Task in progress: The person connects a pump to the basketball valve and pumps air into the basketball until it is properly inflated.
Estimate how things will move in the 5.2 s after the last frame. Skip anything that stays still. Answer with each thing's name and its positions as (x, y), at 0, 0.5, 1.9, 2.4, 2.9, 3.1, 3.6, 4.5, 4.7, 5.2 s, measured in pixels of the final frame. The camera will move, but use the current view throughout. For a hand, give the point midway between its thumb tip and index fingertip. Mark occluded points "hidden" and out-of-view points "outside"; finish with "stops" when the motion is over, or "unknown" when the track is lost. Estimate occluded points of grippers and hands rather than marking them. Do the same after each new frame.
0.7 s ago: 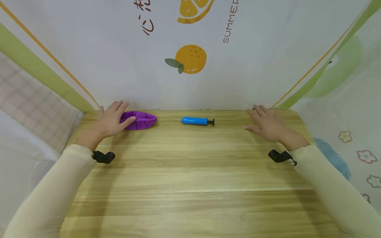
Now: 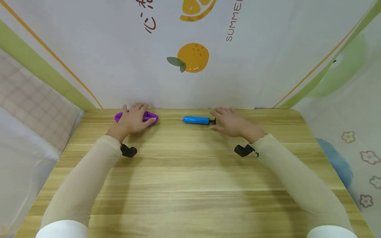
purple basketball: (136, 118) (136, 119) (137, 119) (137, 119) (137, 119) (137, 121) (139, 128) (159, 132) stops
blue hand pump: (198, 120) (197, 120) (196, 122) (197, 123) (201, 124) (202, 124) (205, 126) (213, 132) (212, 133) (212, 137)
left hand: (148, 111) (148, 116) (152, 119) (153, 119) (152, 119) (152, 121) (157, 126) (176, 136) stops
right hand: (207, 120) (191, 122) (186, 120) (187, 120) (190, 121) (191, 123) (193, 126) (200, 133) (199, 135) (199, 137)

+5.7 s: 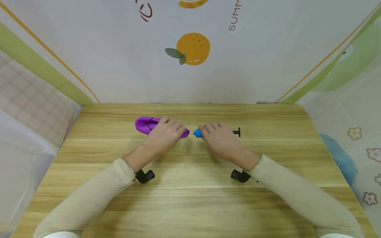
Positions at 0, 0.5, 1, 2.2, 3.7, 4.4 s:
purple basketball: (161, 128) (161, 127) (162, 127) (161, 125) (162, 125) (157, 118)
blue hand pump: (213, 133) (213, 134) (213, 132) (213, 133) (208, 133) (198, 132)
left hand: (179, 132) (180, 131) (181, 130) (181, 128) (181, 130) (174, 126)

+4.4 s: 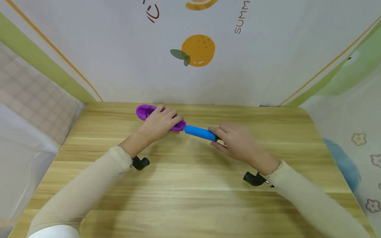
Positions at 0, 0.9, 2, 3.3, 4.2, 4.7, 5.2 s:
blue hand pump: (201, 134) (195, 139) (196, 141) (196, 141) (197, 142) (196, 140) (197, 139)
left hand: (177, 127) (176, 128) (203, 144) (202, 148) (202, 149) (201, 145) (202, 144)
right hand: (207, 138) (206, 157) (204, 159) (207, 156) (224, 169) (231, 174) (219, 160)

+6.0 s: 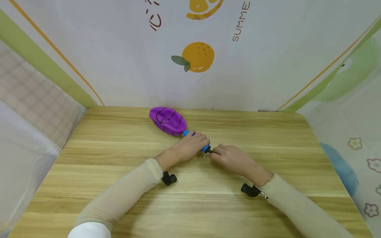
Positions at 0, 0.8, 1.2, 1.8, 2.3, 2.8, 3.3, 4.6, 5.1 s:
right hand: (211, 158) (228, 172) (224, 166) (210, 155) (211, 158) (223, 169) (223, 170) (216, 162) (225, 170)

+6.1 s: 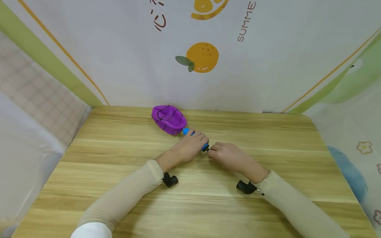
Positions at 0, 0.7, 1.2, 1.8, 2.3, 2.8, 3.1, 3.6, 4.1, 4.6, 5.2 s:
right hand: (207, 159) (217, 161) (231, 170) (217, 159) (208, 155) (218, 163) (224, 169) (216, 162) (206, 155) (215, 160) (224, 169)

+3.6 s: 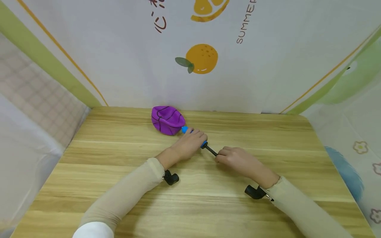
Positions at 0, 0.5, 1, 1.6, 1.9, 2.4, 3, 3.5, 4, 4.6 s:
right hand: (215, 163) (206, 155) (214, 160) (224, 169) (226, 168) (213, 158) (206, 152) (209, 157) (224, 168) (226, 170)

